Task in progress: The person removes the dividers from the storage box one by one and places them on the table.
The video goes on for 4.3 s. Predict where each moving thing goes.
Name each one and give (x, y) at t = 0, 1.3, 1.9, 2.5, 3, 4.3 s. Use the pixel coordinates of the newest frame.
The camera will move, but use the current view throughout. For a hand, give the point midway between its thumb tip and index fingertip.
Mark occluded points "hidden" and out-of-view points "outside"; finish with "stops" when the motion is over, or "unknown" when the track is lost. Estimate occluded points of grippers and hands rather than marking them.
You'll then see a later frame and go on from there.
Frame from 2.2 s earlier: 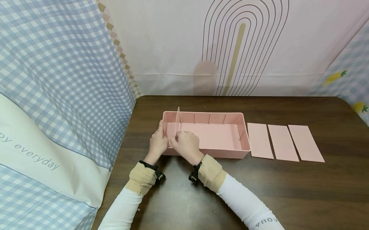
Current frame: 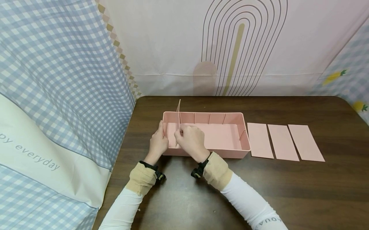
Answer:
pink plastic divider: (179, 119) (186, 116) (193, 115) (200, 114) (207, 113) (219, 116)
right hand: (182, 134) (197, 127) (204, 127) (212, 125) (220, 124) (231, 127)

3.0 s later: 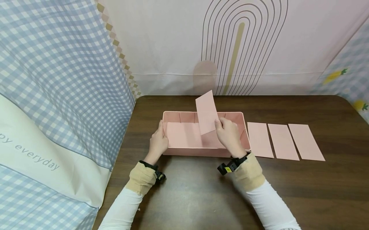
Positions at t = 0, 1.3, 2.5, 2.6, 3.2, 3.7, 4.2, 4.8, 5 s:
pink plastic divider: (207, 113) (218, 115) (233, 114) (235, 113) (243, 112) (253, 111) (258, 112) (268, 111) (271, 111)
right hand: (220, 124) (231, 126) (246, 126) (248, 125) (256, 125) (265, 125) (270, 124) (281, 125) (284, 125)

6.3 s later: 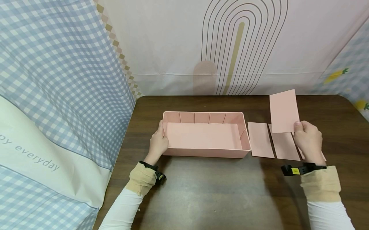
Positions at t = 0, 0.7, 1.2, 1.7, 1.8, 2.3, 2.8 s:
pink plastic divider: (284, 112) (293, 113) (299, 114) (306, 115) (306, 115) (310, 117) hidden
right hand: (298, 126) (308, 128) (314, 129) (321, 130) (322, 131) (327, 132) unknown

